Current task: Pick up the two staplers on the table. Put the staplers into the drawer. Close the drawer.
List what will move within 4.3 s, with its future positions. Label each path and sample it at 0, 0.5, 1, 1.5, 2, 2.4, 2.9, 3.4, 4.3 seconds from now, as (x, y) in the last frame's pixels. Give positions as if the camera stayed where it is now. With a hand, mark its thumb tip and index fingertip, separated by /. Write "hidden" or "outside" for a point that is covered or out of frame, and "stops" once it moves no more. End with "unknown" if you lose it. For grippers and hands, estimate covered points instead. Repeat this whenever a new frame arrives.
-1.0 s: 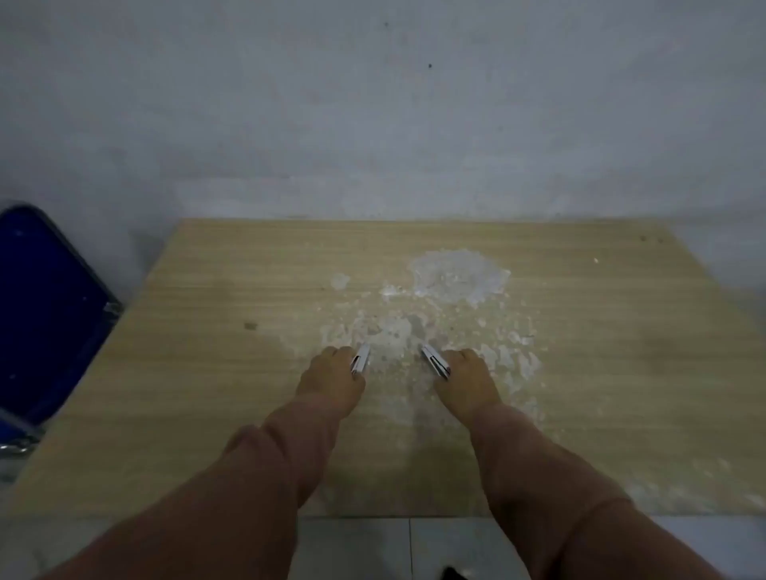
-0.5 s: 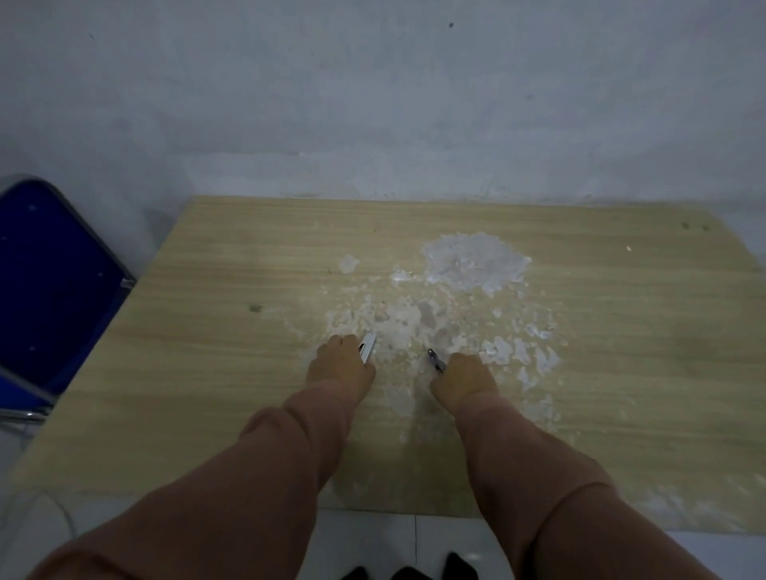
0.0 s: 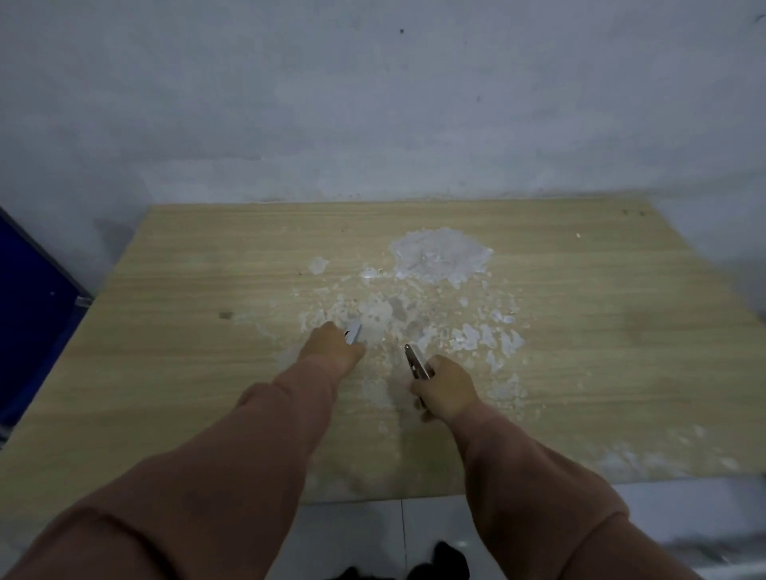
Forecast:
silver stapler with purple trim: (352, 335) (508, 379) (703, 494) (665, 513) (654, 512) (664, 536) (664, 536) (664, 536) hidden
silver metal stapler: (418, 366) (611, 424) outside outside outside outside outside outside hidden
white desk drawer: hidden (722, 515) (722, 515) (722, 515) (722, 515) (722, 515) (722, 519) (736, 484) hidden
left hand: (360, 345)/(339, 342) (513, 366)/(513, 365) (698, 492)/(694, 483) (658, 515)/(652, 513) (640, 513)/(629, 511) (695, 512)/(689, 485) (688, 496)/(660, 427) (682, 499)/(664, 431) (681, 493)/(669, 428)
right hand: (412, 387)/(420, 380) (543, 373)/(534, 381) (728, 493)/(717, 498) (716, 510)/(705, 514) (716, 522)/(697, 493) (753, 561)/(753, 528) (735, 541)/(751, 528) (723, 499)/(733, 479) (714, 468)/(729, 464)

